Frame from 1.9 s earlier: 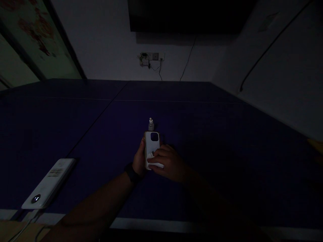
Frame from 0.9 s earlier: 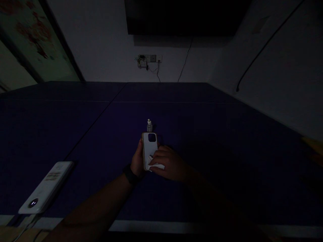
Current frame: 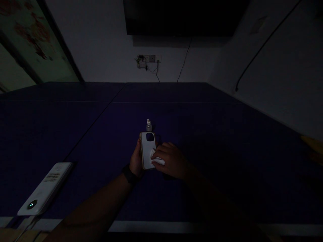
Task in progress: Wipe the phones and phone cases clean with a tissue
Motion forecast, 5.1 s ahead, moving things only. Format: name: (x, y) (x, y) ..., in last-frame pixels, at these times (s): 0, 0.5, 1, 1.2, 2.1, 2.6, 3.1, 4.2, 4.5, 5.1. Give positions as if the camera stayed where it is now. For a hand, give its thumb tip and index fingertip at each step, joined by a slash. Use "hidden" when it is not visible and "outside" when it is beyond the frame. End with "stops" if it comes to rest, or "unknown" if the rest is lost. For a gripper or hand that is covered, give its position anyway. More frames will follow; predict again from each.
white tissue: (156, 158) (159, 163) (160, 158) (159, 164) (159, 155) (159, 159) (159, 151) (155, 152) (157, 150) (155, 153)
left hand: (140, 139)/(154, 141) (140, 139)/(154, 142) (141, 139)/(153, 140) (141, 140)/(153, 139) (142, 140)/(151, 137) (141, 140)/(151, 139) (144, 141)/(150, 137) stops
right hand: (153, 163)/(152, 160) (154, 165)/(155, 164) (155, 159)/(158, 159) (155, 166)/(157, 164) (157, 156)/(158, 157) (156, 162)/(157, 162) (157, 152)/(157, 153) (153, 155)/(150, 151) (155, 153)/(155, 149) (154, 156)/(151, 150)

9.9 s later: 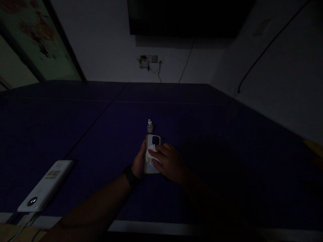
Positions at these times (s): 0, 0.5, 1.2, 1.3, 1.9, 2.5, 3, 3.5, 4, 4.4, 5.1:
white tissue: (152, 154) (154, 148) (156, 145) (159, 145) (157, 144) (158, 144) (156, 144) (158, 146) (158, 144) (156, 145) (164, 142)
left hand: (146, 141)/(155, 141) (149, 143)/(157, 141) (150, 144)/(156, 140) (150, 144)/(157, 140) (150, 144)/(156, 140) (150, 144)/(157, 140) (151, 145)/(157, 140) (151, 145)/(158, 141) (152, 145)/(163, 147) (151, 144)/(162, 146) (149, 145)/(158, 142)
right hand: (154, 158)/(148, 151) (158, 154)/(150, 146) (159, 152)/(152, 142) (160, 151)/(154, 142) (160, 151)/(152, 142) (162, 149)/(154, 141) (160, 150)/(151, 141) (162, 150)/(153, 142) (161, 150)/(154, 142) (161, 151)/(153, 143) (166, 148)/(159, 141)

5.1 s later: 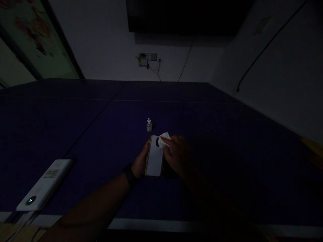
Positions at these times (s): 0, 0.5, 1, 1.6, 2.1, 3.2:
white phone case with gold rim: (154, 155) (155, 155) (155, 155) (154, 154) (152, 153) (149, 151)
white tissue: (164, 141) (162, 142) (162, 142) (160, 148) (159, 147) (156, 150)
left hand: (149, 143)/(158, 140) (149, 143)/(156, 138) (150, 145)/(155, 137) (150, 144)/(155, 136) (146, 140)/(152, 136) (145, 139)/(151, 134)
right hand: (165, 146)/(158, 140) (164, 146)/(160, 140) (163, 147)/(160, 141) (162, 150)/(159, 146) (162, 150)/(158, 146) (157, 155)/(157, 157)

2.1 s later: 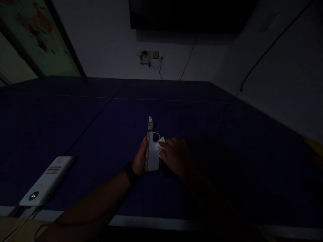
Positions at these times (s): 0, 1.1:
right hand: (163, 149)/(159, 145) (158, 154)/(158, 155)

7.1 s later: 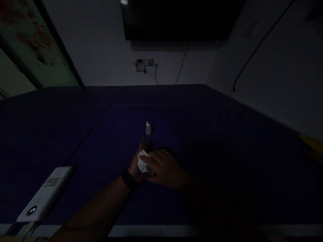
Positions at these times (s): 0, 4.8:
white tissue: (144, 162) (153, 149)
right hand: (144, 178)/(139, 158) (158, 153)/(150, 147)

